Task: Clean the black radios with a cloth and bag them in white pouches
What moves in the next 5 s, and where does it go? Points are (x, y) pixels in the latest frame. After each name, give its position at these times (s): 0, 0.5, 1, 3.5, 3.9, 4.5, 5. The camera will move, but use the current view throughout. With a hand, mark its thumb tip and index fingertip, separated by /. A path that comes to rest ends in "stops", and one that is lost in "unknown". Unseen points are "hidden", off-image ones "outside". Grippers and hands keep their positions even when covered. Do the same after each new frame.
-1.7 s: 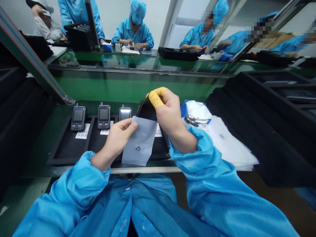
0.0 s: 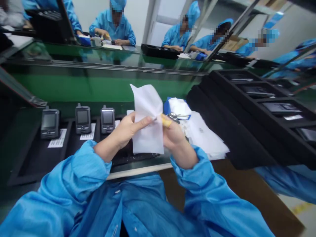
black radio: (108, 119) (109, 117) (114, 93) hidden hidden hidden hidden
black radio: (83, 119) (83, 119) (83, 119) (83, 119) (83, 119) (88, 117) (80, 81)
white pouch: (148, 120) (103, 142) (100, 144) (112, 132) stops
white pouch: hidden hidden hidden (199, 126) (136, 126) (77, 139) (89, 139)
left hand: (156, 116)/(152, 117) (94, 123)/(95, 130) (98, 126)/(96, 129) (116, 112)/(109, 104) (128, 116)/(132, 118) (43, 126)/(51, 128) (61, 131)/(62, 133)
right hand: (153, 119)/(151, 118) (103, 103)/(104, 104) (114, 67)/(111, 71) (210, 124)/(207, 124) (134, 124)/(138, 121) (79, 103)/(81, 105) (82, 54)/(79, 54)

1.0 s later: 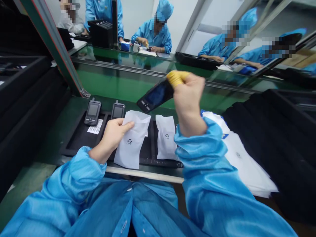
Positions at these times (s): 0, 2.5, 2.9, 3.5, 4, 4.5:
black radio: (118, 111) (118, 111) (118, 111) (121, 112) (131, 81) (132, 99)
white pouch: (131, 140) (140, 131) stops
white pouch: hidden (237, 149) (163, 131) (107, 129) (116, 132) (118, 136)
left hand: (138, 123)/(132, 125) (150, 114)/(145, 105) (177, 120)/(170, 122) (101, 113)/(101, 115) (111, 120)/(106, 122) (117, 122)/(114, 127)
right hand: (166, 73)/(160, 75) (256, 150)/(252, 149) (175, 129)/(176, 127) (118, 99)/(118, 101) (141, 58)/(137, 58) (136, 73)/(134, 77)

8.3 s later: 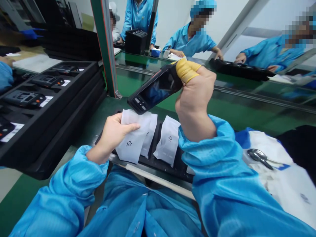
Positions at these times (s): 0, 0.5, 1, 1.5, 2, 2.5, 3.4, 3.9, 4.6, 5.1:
black radio: (156, 89) (167, 96) (164, 96) (166, 99) (165, 106) (170, 103) hidden hidden hidden hidden
white pouch: (132, 136) (138, 142) (144, 141) (147, 142) (151, 142) (153, 141) (149, 115) (122, 127) hidden hidden
left hand: (143, 125)/(135, 120) (148, 119)/(138, 124) (152, 120)/(144, 124) (157, 124)/(145, 113) (162, 129)/(157, 121) (160, 120)/(158, 121) (151, 75)/(152, 86) (131, 96)/(131, 100) unknown
right hand: (175, 60)/(167, 64) (175, 60)/(174, 73) (173, 65)/(172, 75) (170, 69)/(173, 77) (167, 78)/(169, 87) (177, 75)/(176, 84) (190, 95)/(189, 83) (214, 119)/(210, 108) outside unknown

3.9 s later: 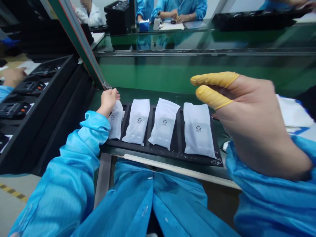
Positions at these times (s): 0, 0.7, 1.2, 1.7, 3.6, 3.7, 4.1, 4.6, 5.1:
black radio: hidden hidden hidden hidden hidden (204, 135) (204, 135) (199, 125) (198, 126)
black radio: hidden hidden hidden hidden hidden (164, 129) (164, 129) (172, 128) (178, 117)

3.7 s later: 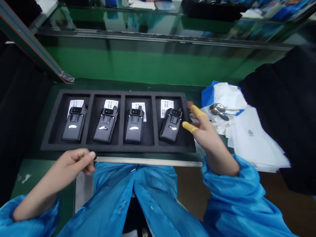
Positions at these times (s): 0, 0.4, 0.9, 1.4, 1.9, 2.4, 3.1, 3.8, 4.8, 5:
black radio: (171, 125) (171, 125) (165, 118) (165, 118) (166, 116) (163, 117) (168, 129) (178, 128) (168, 102) (167, 103)
black radio: (134, 126) (134, 126) (141, 123) (143, 112) (144, 114) (137, 111) (142, 125) (143, 118) (143, 101) (140, 102)
left hand: (101, 151)/(95, 165) (146, 142)/(133, 126) (144, 136)/(137, 112) (149, 121)/(135, 108) (149, 131)/(141, 113) (148, 126)/(143, 119) (137, 133)/(136, 116) (146, 138)/(143, 109) (150, 105)/(145, 99) (133, 110)/(128, 94)
right hand: (182, 123)/(188, 109) (171, 137)/(177, 135) (162, 135)/(171, 118) (160, 136)/(180, 118) (162, 131)/(173, 111) (159, 128)/(173, 111) (167, 138)/(170, 127) (182, 128)/(171, 127) (170, 102)/(169, 91) (172, 109)/(171, 98)

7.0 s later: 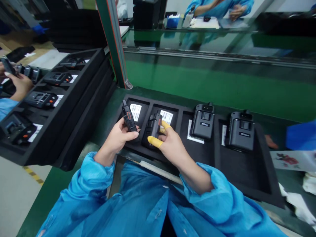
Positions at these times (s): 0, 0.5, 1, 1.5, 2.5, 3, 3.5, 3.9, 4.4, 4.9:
black radio: (155, 128) (181, 135) (199, 146) (209, 143) (166, 111) stops
black radio: (129, 118) (145, 131) (154, 128) (171, 132) (163, 140) (183, 148) (204, 157) (223, 165) (225, 170) (219, 167)
small white cloth: (301, 207) (301, 207) (301, 207) (301, 207) (304, 206) (306, 205) outside (311, 165) (227, 161) (218, 156)
left hand: (140, 135)/(133, 122) (142, 136)/(140, 120) (149, 125)/(146, 121) (178, 158)/(155, 108) (145, 111)/(166, 122) unknown
right hand: (147, 138)/(153, 122) (175, 147)/(183, 134) (207, 149)/(191, 136) (211, 146)/(195, 137) (295, 135)/(285, 110) outside/(308, 205) outside outside (261, 175)/(225, 158) (242, 166)/(211, 158)

